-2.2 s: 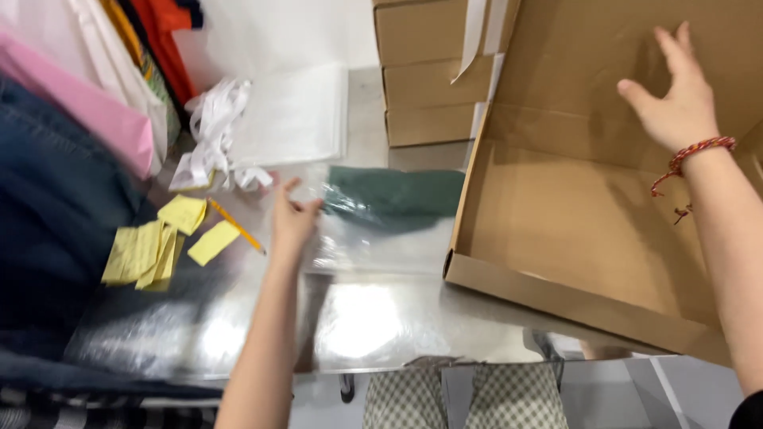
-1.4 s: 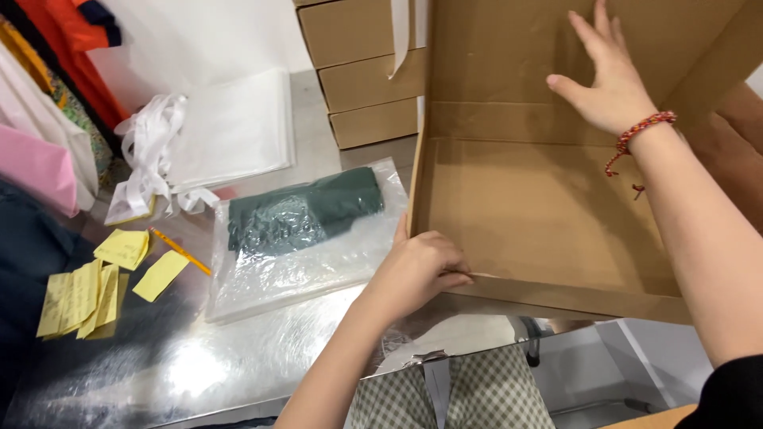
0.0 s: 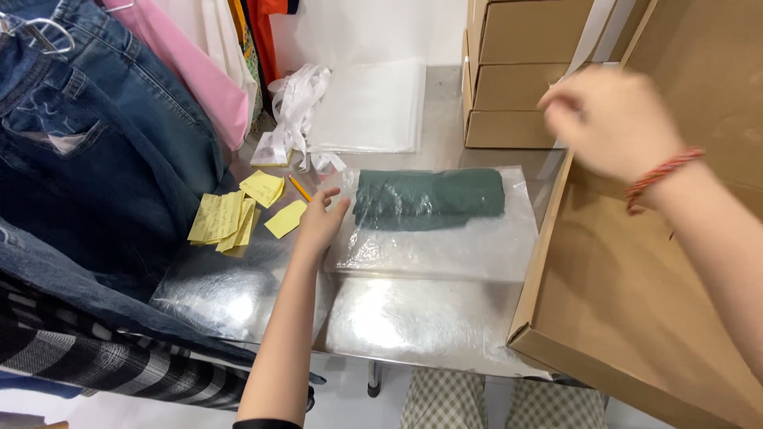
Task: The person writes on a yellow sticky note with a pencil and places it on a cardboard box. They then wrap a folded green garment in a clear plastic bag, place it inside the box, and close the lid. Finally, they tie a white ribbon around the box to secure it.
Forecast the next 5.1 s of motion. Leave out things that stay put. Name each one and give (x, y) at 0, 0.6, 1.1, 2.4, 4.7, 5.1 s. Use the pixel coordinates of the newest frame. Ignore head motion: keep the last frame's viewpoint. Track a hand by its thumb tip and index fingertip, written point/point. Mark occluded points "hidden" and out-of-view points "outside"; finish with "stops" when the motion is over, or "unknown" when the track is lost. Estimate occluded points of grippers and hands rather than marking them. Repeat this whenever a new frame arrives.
brown cardboard mailer box: (656, 268) (656, 268) (656, 268) (656, 268) (754, 316) (742, 304)
green garment in clear plastic bag: (429, 219) (430, 220) (417, 218) (756, 255) hidden hidden
left hand: (345, 199)/(338, 192) (341, 212)/(336, 218) (330, 207)/(328, 214) (580, 188)/(574, 198) (532, 187)/(533, 176) (550, 246)/(551, 214)
right hand: (561, 105)/(548, 105) (499, 209)/(529, 189) (498, 213)/(512, 207) outside outside outside

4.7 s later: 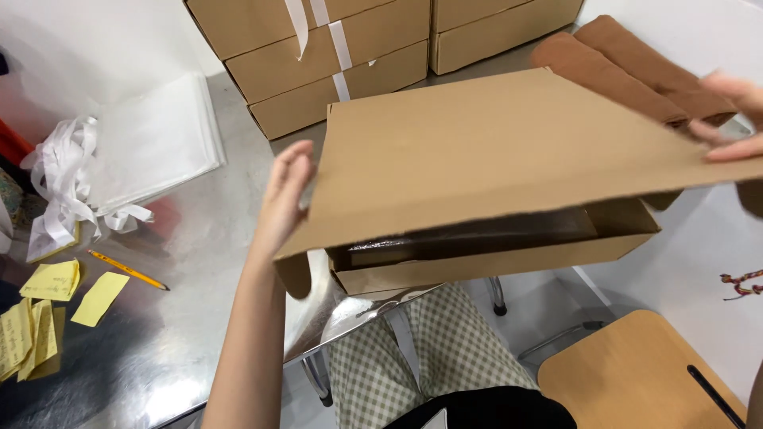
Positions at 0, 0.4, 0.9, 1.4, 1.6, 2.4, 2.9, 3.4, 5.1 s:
brown cardboard mailer box: (483, 185) (476, 178) (478, 144) (471, 26) (465, 17) (451, 53) (449, 157) (416, 165) (442, 168)
left hand: (304, 158)/(310, 147) (353, 201)/(348, 172) (237, 123)/(288, 104) outside outside (290, 64)/(247, 14) (277, 147)/(307, 127) (253, 188)/(257, 177) (246, 216)/(246, 203)
right hand: (727, 137)/(707, 93) (665, 202)/(648, 204) (727, 78)/(686, 60) outside outside (628, 2)/outside (612, 99)/(552, 118) (393, 195)/(374, 168) (319, 149)/(330, 172)

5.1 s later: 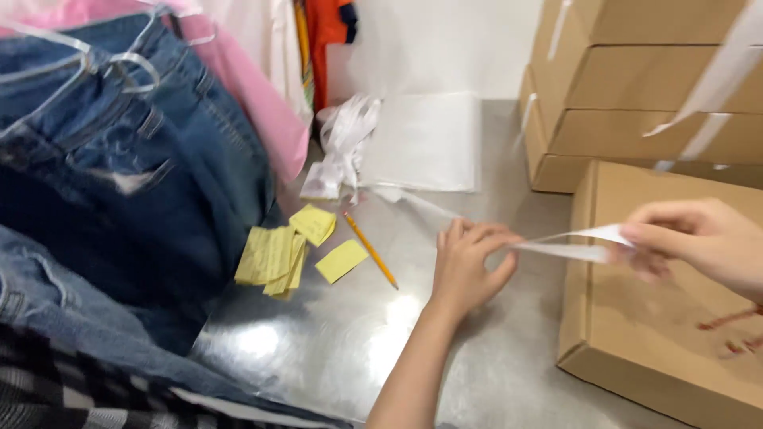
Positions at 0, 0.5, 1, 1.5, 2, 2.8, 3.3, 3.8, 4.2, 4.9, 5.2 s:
brown cardboard mailer box: (674, 304) (674, 304) (674, 304) (674, 304) (674, 304) (674, 304) (716, 307) (761, 344) outside outside outside
long white ribbon: (548, 244) (633, 257) outside outside outside (757, 296) (731, 278) outside outside outside outside
left hand: (510, 254)/(520, 243) (489, 252)/(492, 244) outside outside outside (550, 228)/(540, 243) (538, 251)/(530, 265) (554, 253)/(552, 275) (573, 223)/(583, 232) (558, 192)/(563, 210) (564, 209)/(564, 222)

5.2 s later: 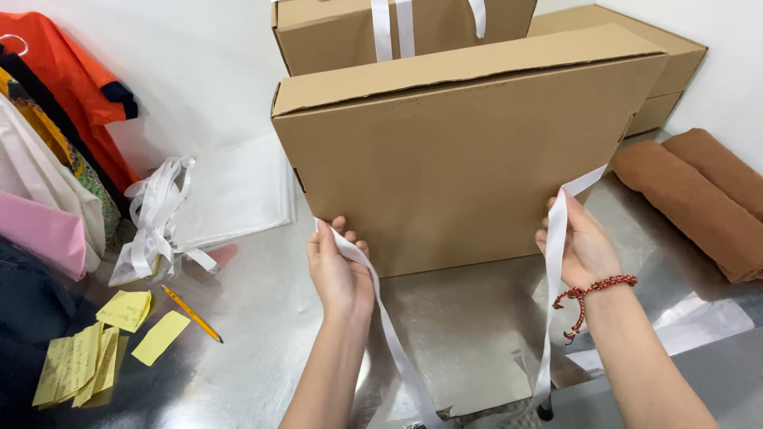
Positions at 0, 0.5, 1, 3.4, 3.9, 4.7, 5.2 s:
long white ribbon: (556, 238) (442, 241) (476, 227) (454, 213) (447, 209) (463, 228) (460, 219)
left hand: (319, 223)/(327, 232) (433, 229)/(431, 224) (491, 228)/(485, 225) outside outside/(406, 1) (456, 204)/(448, 205) (455, 142)/(432, 161)
right hand: (562, 190)/(557, 199) (523, 208)/(519, 205) (458, 232)/(454, 228) (479, 220)/(492, 245) (470, 222)/(466, 233) (476, 236)/(468, 237) (471, 237)/(467, 246)

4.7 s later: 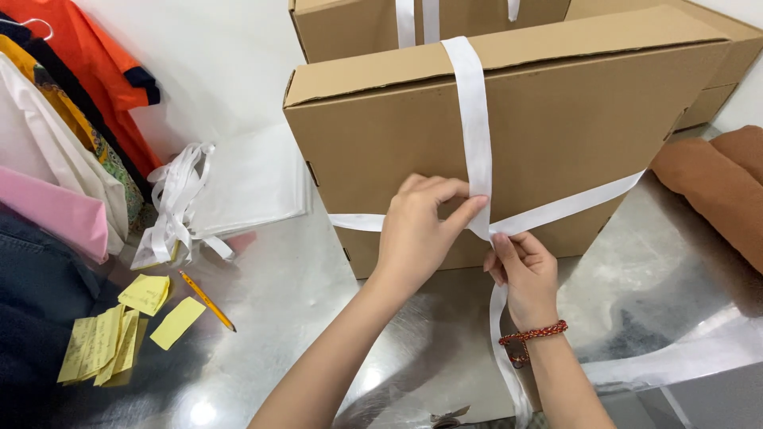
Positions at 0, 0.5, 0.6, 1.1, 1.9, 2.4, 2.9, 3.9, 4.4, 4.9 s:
brown cardboard mailer box: (489, 149) (489, 149) (489, 149) (489, 149) (489, 149) (489, 149) (490, 145) (503, 151) (471, 193) (423, 254)
long white ribbon: (486, 226) (484, 218) (485, 213) (479, 203) (476, 193) (477, 194) (476, 191) (466, 191) (435, 159) (403, 234)
left hand: (481, 202)/(472, 203) (483, 135)/(458, 155) (486, 130)/(465, 143) (474, 98)/(464, 112) (477, 57)/(451, 47) (477, 57)/(478, 68) (472, 57)/(469, 62) (488, 110)/(459, 61) unknown
right hand: (500, 235)/(491, 235) (495, 236)/(489, 244) (491, 237)/(485, 245) (463, 241)/(458, 248) (468, 245)/(460, 252) (469, 244)/(460, 252) (463, 247)/(455, 261) (443, 278)/(435, 285) (459, 263)/(469, 279) (497, 227)/(492, 229)

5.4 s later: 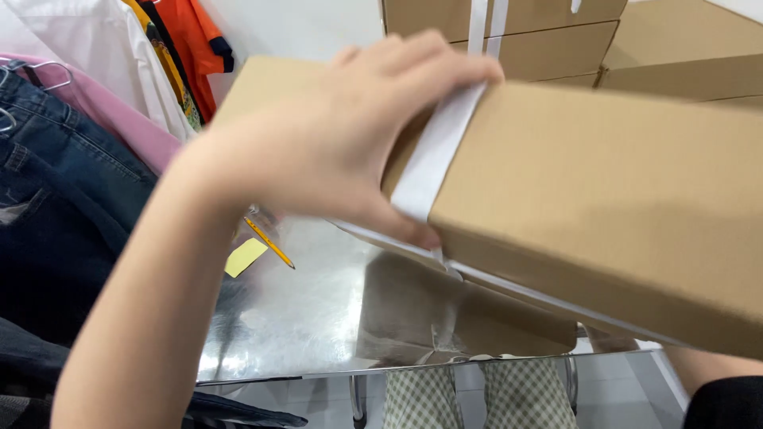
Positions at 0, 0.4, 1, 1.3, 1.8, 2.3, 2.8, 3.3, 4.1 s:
brown cardboard mailer box: (501, 191) (509, 305) (459, 303) (463, 297) (458, 285) (461, 289) (492, 287) (496, 289) (491, 283)
long white ribbon: (429, 173) (437, 278) (444, 272) (444, 280) (447, 285) (459, 285) (496, 274) (493, 275) (484, 277)
left hand: (433, 251)/(493, 75) (444, 338)/(470, 237) (424, 415)/(428, 372) (442, 389)/(440, 334) (452, 317)/(459, 290) (464, 287)/(469, 255) (516, 275)/(507, 246) (513, 236)/(504, 215) (510, 170)/(505, 177)
right hand: (585, 157)/(558, 150) (574, 137)/(538, 123) (551, 211)/(537, 194) (529, 202)/(521, 191) (516, 198)/(525, 195) (508, 153)/(513, 158) (523, 121)/(525, 126) (516, 129)/(517, 125) (503, 179)/(506, 179)

